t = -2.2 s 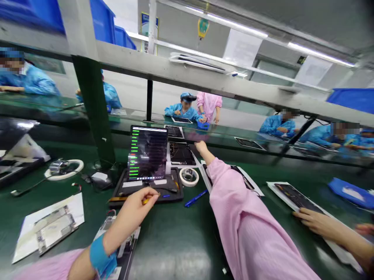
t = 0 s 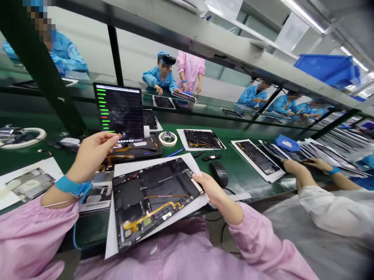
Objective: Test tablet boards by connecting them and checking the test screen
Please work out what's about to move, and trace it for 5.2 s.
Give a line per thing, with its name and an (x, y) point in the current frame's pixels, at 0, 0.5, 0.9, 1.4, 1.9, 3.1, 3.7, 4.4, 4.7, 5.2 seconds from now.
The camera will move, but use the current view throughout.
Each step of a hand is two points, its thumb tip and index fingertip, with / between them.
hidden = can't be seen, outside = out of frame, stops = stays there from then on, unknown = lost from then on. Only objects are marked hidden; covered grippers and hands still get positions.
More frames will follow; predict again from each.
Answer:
black tablet chassis on white sheet: (155, 198) (161, 194) (167, 193) stops
orange flex ribbon cable: (112, 145) (136, 167) (138, 172) (134, 165) (146, 177) (148, 176) (139, 179) hidden hidden hidden
left hand: (121, 137)/(120, 137) (147, 169)/(147, 172) (145, 172)/(142, 174) (140, 162)/(138, 166) (143, 178)/(145, 181) (147, 182)/(149, 185) (130, 134)/(127, 124) (170, 162)/(168, 164) (173, 163)/(169, 167) (176, 165)/(173, 168)
right hand: (191, 175)/(188, 175) (195, 178)/(196, 162) (150, 186)/(151, 186) (147, 184)/(150, 184) (150, 183)/(152, 182) (155, 178)/(151, 177) (155, 176)/(152, 174) (209, 183)/(209, 186) (207, 198)/(206, 192) (215, 180)/(209, 179)

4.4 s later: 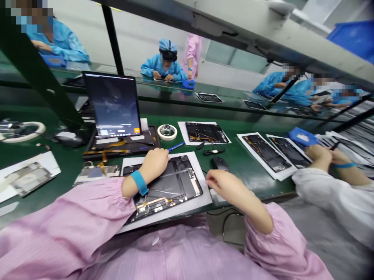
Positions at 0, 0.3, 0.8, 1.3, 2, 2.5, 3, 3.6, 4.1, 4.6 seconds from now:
black charging cable: (209, 187) (208, 190) (213, 180) (205, 176) (204, 179) (202, 180) (200, 179) (203, 176) (199, 182) (200, 180)
left hand: (169, 157)/(166, 159) (172, 158)/(168, 162) (174, 160)/(172, 164) (175, 160)/(172, 164) (175, 161)/(171, 165) (176, 159)/(175, 162) (176, 160)/(174, 162) (175, 160)/(173, 163) (175, 161)/(171, 165) (172, 157)/(173, 152)
right hand: (209, 181)/(209, 184) (207, 197)/(206, 190) (215, 179)/(210, 176) (207, 177)/(203, 177) (206, 178)/(206, 185) (202, 178)/(203, 186) (203, 182)/(198, 179) (205, 178)/(203, 179) (201, 182)/(199, 182) (201, 181)/(198, 181)

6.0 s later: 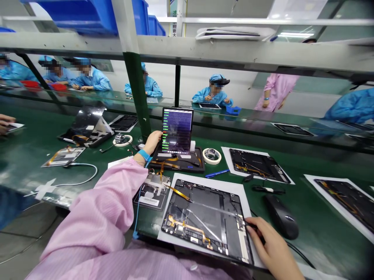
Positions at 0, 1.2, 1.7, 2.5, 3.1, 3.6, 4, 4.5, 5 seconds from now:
black adapter cable with angled plug: (247, 180) (247, 180) (247, 180) (247, 180) (247, 180) (247, 180) (253, 212) (263, 217) (253, 215)
right hand: (249, 229)/(246, 222) (249, 228)/(245, 223) (249, 229)/(246, 222) (249, 229)/(246, 222) (250, 230)/(244, 227) (262, 228)/(254, 227) (267, 229)/(258, 215) (267, 225)/(263, 220) (249, 219)/(250, 223)

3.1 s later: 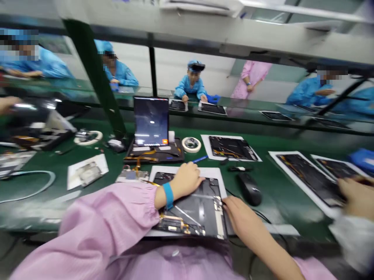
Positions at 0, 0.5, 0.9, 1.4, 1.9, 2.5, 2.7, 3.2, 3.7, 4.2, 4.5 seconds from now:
black adapter cable with angled plug: (223, 164) (223, 164) (227, 188) (233, 191) (226, 191) (226, 191) (227, 193) (227, 183) stops
left hand: (202, 174)/(197, 176) (200, 174)/(193, 179) (201, 174)/(193, 179) (200, 174)/(193, 179) (200, 173)/(194, 178) (201, 173)/(194, 178) (200, 173)/(194, 178) (159, 130)/(161, 132) (139, 125)/(136, 127) (147, 131)/(150, 121) (162, 135)/(162, 124)
right hand: (224, 204)/(219, 202) (233, 201)/(227, 201) (238, 200)/(231, 189) (237, 198)/(234, 194) (222, 195)/(224, 198) (222, 196)/(223, 199) (220, 195)/(222, 199) stops

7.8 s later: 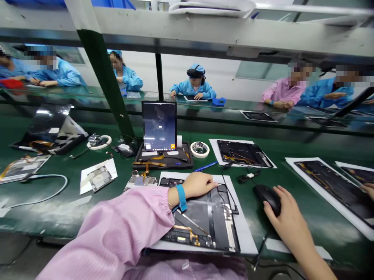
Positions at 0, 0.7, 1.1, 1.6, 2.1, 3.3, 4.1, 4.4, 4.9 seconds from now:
black tablet chassis on white sheet: (198, 216) (198, 216) (198, 216) (198, 216) (198, 216) (198, 216) (185, 213) (188, 210) (192, 159)
orange flex ribbon cable: (166, 194) (166, 194) (166, 194) (166, 194) (166, 194) (171, 192) (168, 170) (166, 167) (150, 149)
blue pen: (206, 166) (206, 166) (206, 166) (201, 169) (265, 197) (207, 170) (200, 169) stops
black adapter cable with angled plug: (230, 196) (230, 196) (232, 193) (223, 175) stops
left hand: (219, 185)/(210, 188) (218, 185)/(210, 188) (218, 185)/(209, 189) (169, 137)/(167, 130) unknown
right hand: (266, 200)/(274, 187) (248, 213)/(246, 203) (242, 214)/(237, 215) (212, 166)/(209, 166) (237, 183)/(236, 180) (219, 173)/(216, 172) (198, 179)/(201, 172) (196, 180)/(199, 178) (218, 142)/(218, 145)

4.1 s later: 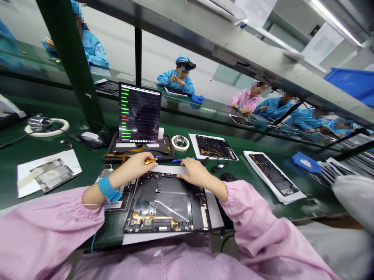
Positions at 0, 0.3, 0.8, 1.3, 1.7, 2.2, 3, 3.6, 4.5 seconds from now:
black tablet chassis on white sheet: (168, 202) (171, 199) (178, 150) (175, 118) (168, 121) stops
black tablet chassis on white sheet: (214, 147) (214, 147) (214, 147) (214, 147) (214, 147) (224, 142) (183, 190) (174, 193) (171, 196)
orange flex ribbon cable: (150, 162) (148, 159) (131, 139) (142, 147) (145, 152) (146, 154) (132, 142) (158, 176) (158, 180)
left hand: (158, 163)/(154, 164) (157, 159)/(152, 161) (140, 136)/(138, 139) (151, 147)/(151, 149) (154, 153)/(151, 153) (155, 155)/(152, 155) (138, 134)/(139, 140) (164, 178)/(164, 180) (157, 180)/(158, 183)
right hand: (179, 171)/(182, 163) (176, 171)/(180, 169) (199, 136)/(199, 139) (189, 113)/(191, 116) (231, 135)/(233, 136) (236, 142)/(238, 144) (215, 177)/(210, 175) (194, 192)/(190, 182) (162, 186)/(164, 185)

